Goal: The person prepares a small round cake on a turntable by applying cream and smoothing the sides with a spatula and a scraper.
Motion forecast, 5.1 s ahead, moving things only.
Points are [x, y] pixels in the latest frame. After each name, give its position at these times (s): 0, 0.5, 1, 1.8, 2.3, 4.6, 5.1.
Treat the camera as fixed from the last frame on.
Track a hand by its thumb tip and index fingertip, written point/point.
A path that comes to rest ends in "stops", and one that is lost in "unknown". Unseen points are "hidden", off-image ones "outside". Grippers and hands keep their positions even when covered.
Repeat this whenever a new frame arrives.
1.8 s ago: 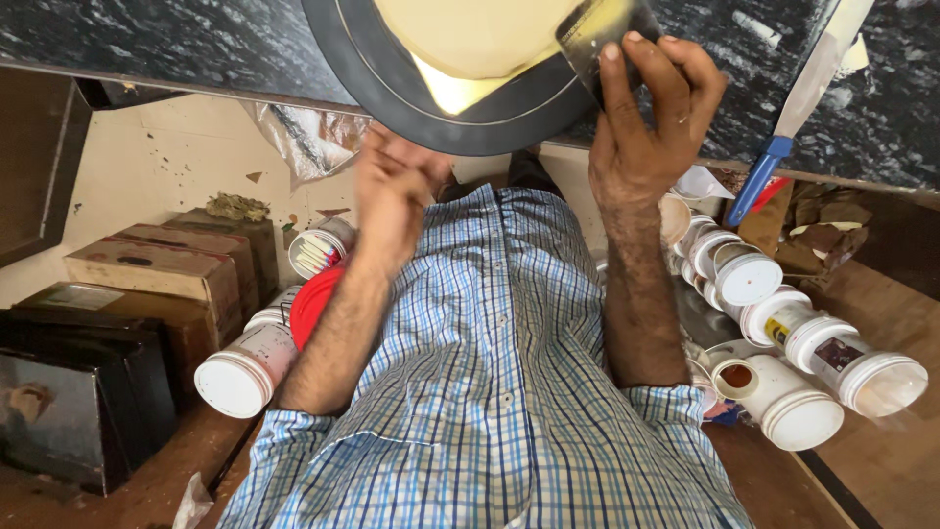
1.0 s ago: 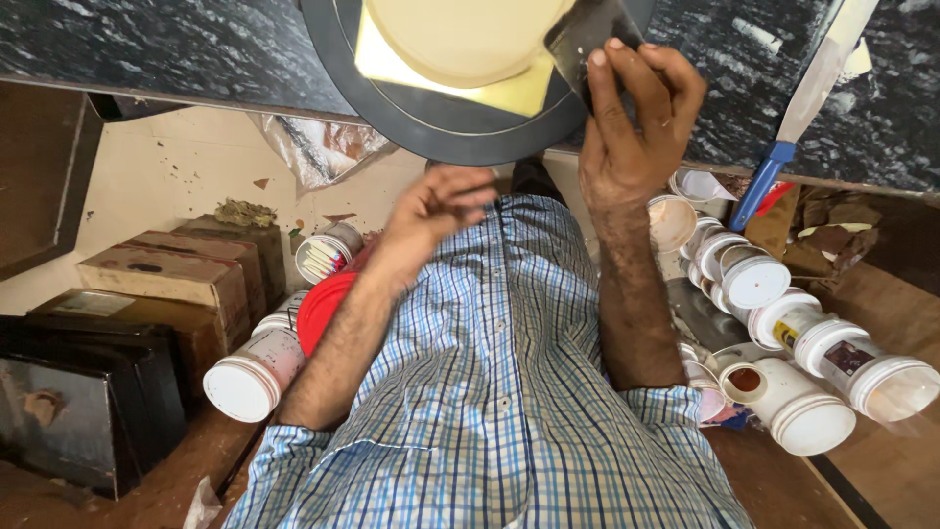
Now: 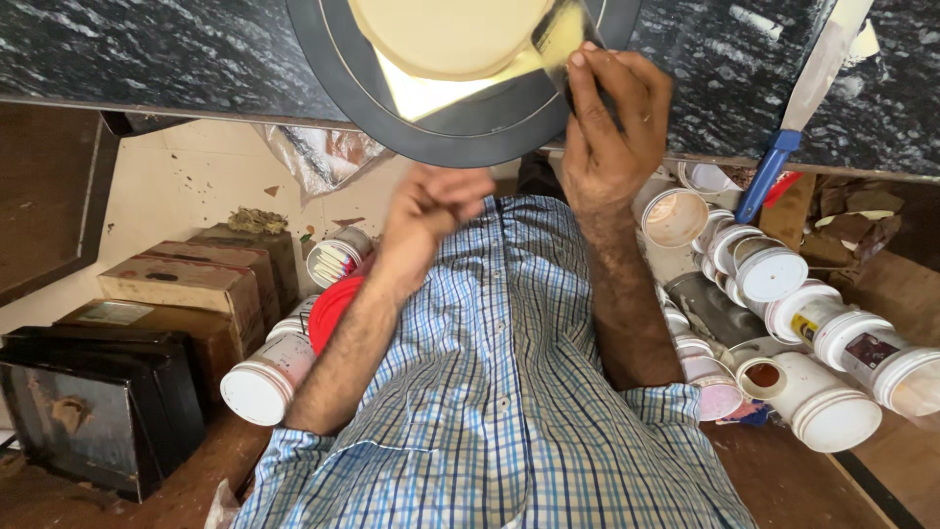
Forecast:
dark grey round cake turntable: [461, 26] [458, 26] [462, 29] [452, 30] outside hidden [451, 62]
round cream cake on square gold board: [449, 23] [447, 28] [452, 28] [439, 29] outside hidden [427, 50]
clear rectangular plastic scraper: [567, 41] [557, 48] [556, 47] [562, 47] [703, 59] hidden hidden
left hand: [439, 218]/[441, 161] [422, 195]/[390, 128] [413, 183]/[380, 123] [435, 218]/[429, 147] [401, 139]/[394, 108] unknown
right hand: [576, 97]/[573, 56] [567, 99]/[567, 66] [566, 100]/[567, 67] [564, 106]/[566, 75] [723, 102]/[734, 78] [568, 71]/[589, 38] [564, 76]/[585, 47]

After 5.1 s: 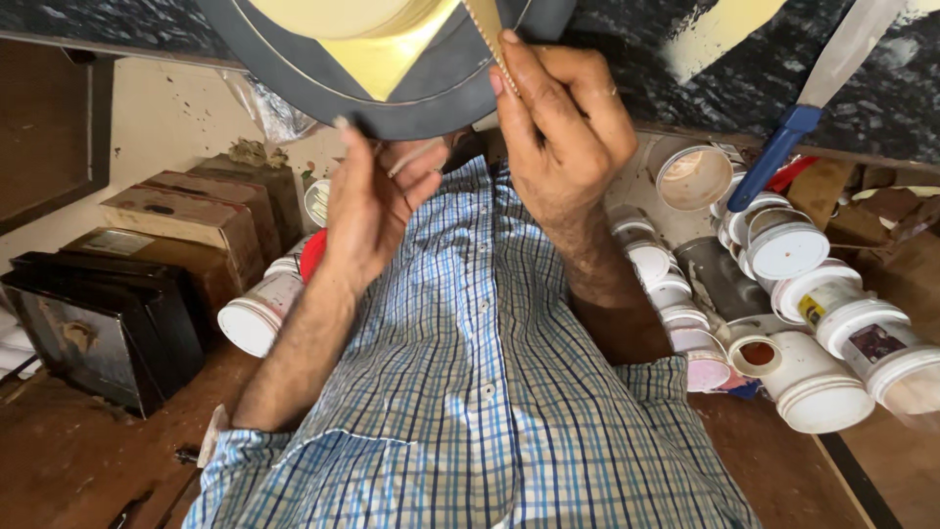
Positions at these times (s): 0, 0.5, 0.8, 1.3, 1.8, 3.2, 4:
dark grey round cake turntable: [385, 29] [383, 28] [377, 21] [375, 12] [384, 12] outside outside
round cream cake on square gold board: [352, 15] [353, 16] [345, 9] outside outside outside outside
white triangular serrated icing comb: [488, 32] [489, 39] [487, 34] [484, 26] [485, 28] outside outside
left hand: [328, 120]/[384, 104] outside [277, 58]/[311, 35] [236, 65]/[265, 38] [342, 108]/[341, 91] [325, 27]/outside [345, 66]/[352, 53]
right hand: [496, 67]/[512, 36] [498, 77]/[514, 48] [496, 76]/[511, 46] [496, 76]/[511, 46] [495, 78]/[510, 49] [902, 145]/[936, 125] outside

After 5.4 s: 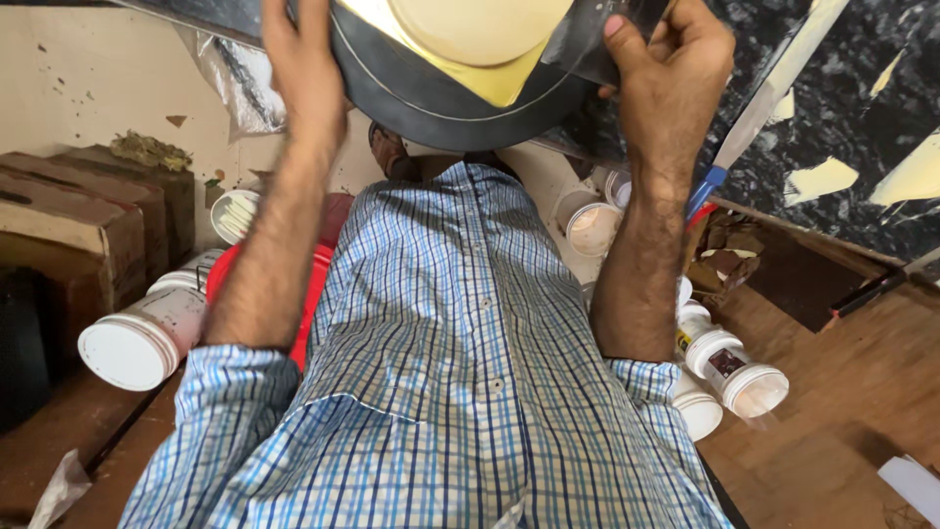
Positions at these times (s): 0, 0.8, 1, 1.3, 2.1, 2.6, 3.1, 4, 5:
dark grey round cake turntable: [467, 32] [459, 29] [453, 31] [469, 12] [442, 28] [431, 18] [430, 21] [426, 16] [423, 12]
round cream cake on square gold board: [474, 21] [474, 24] [475, 26] [484, 5] [426, 24] [392, 7] [389, 7] stops
clear rectangular plastic scraper: [595, 40] [589, 44] [592, 53] [662, 51] [603, 56] [598, 50] [577, 46] stops
left hand: [326, 14]/outside [432, 203]/[446, 144] [437, 193]/[449, 136] [396, 159]/[382, 96] [327, 126]/[311, 49] [334, 144]/[312, 69] [341, 144]/[321, 72] [343, 146]/[318, 71] [341, 147]/[312, 72]
right hand: [615, 16]/[628, 28] [607, 25]/[622, 33] [607, 35]/[620, 40] [667, 63]/[680, 71] [603, 92]/[626, 76] [590, 79]/[610, 64] [581, 66]/[594, 61] [571, 72]/[589, 59] [573, 69]/[592, 55]

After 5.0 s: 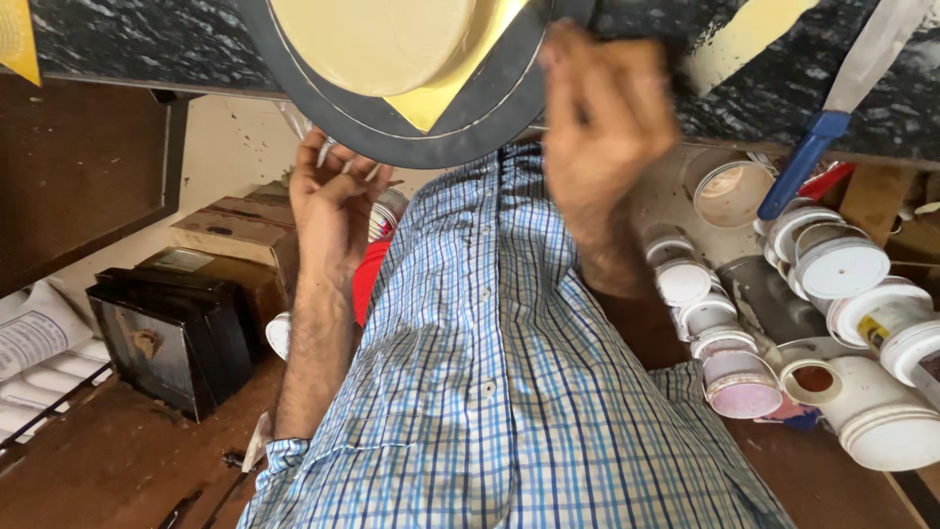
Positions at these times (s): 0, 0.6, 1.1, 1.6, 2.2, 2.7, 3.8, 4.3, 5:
dark grey round cake turntable: [414, 29] [407, 24] [402, 18] [402, 14] [394, 14] [398, 18] [410, 23] stops
round cream cake on square gold board: [374, 32] [361, 30] [357, 24] [360, 18] [353, 15] [356, 19] [366, 28] [363, 29] [369, 22]
clear rectangular plastic scraper: [543, 21] [522, 16] [515, 20] [510, 15] outside outside [515, 21] [511, 23] outside
left hand: [359, 181]/[328, 118] [353, 176]/[322, 117] [352, 176]/[318, 116] [352, 179]/[316, 117] [349, 179]/[313, 119] [358, 178]/[326, 119] [363, 181]/[333, 121] [360, 183]/[336, 126] [337, 145]/[332, 108]
right hand: [544, 51]/[555, 31] [553, 38]/[554, 27] [547, 36]/[551, 19] [546, 38]/[546, 22] [562, 22]/[571, 5] [561, 27]/[574, 5] [536, 44]/[542, 28] [535, 55]/[541, 33] [742, 30]/[756, 5]

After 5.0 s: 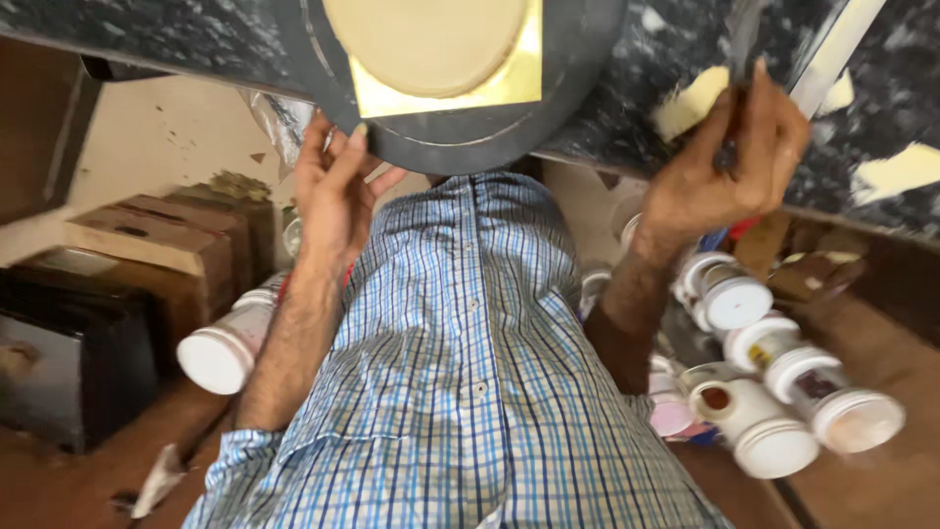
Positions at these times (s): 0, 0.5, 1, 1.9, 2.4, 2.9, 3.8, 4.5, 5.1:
dark grey round cake turntable: [448, 37] outside outside stops
round cream cake on square gold board: [429, 32] outside outside outside stops
clear rectangular plastic scraper: [743, 51] [582, 179] [452, 148] [347, 106] [338, 131] [320, 148] hidden [281, 6] [281, 6]
blue-handled metal icing spatula: [781, 141] [781, 141] [781, 141] hidden hidden hidden [652, 107] [914, 182] outside
left hand: [357, 138]/[351, 103] [355, 79]/[354, 68] [276, 52]/[302, 34] outside unknown
right hand: [718, 100]/[733, 84] [589, 203]/[596, 198] [446, 163]/[452, 155] [317, 93]/[317, 85] [313, 117]/[307, 105] [288, 141]/[290, 133] [613, 166]/[660, 153] [828, 209]/[851, 198] [939, 153]/outside

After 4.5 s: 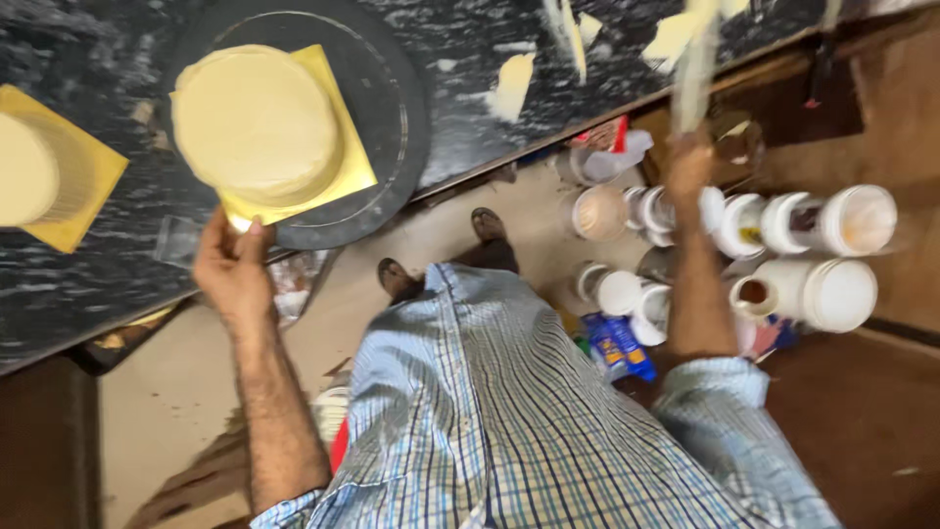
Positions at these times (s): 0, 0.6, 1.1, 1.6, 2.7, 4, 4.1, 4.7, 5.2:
dark grey round cake turntable: [294, 118] [294, 118] [294, 118] [294, 118] [370, 107] [376, 97] [375, 96] [376, 94] [382, 94]
round cream cake on square gold board: [264, 128] [262, 169] [281, 170] [295, 155] [311, 152] [323, 141] stops
blue-handled metal icing spatula: [693, 81] outside [568, 127] [634, 39] [437, 62] [425, 59] [422, 73] [371, 146] [402, 109]
left hand: [256, 222]/[229, 199] [274, 243]/[253, 228] [280, 234]/[259, 221] [295, 229]/[266, 212] [309, 230]/[284, 221] [242, 203]/[238, 209] [240, 207]/[237, 208] [299, 229]/[312, 221] [320, 250]/[303, 234]
right hand: [673, 130]/[682, 113] [709, 50]/[724, 19] [619, 184]/[610, 157] [626, 143]/[631, 104] [391, 151]/[408, 109] [449, 160]/[425, 116] [444, 163]/[420, 123] [429, 196]/[399, 171] [437, 179]/[413, 149]

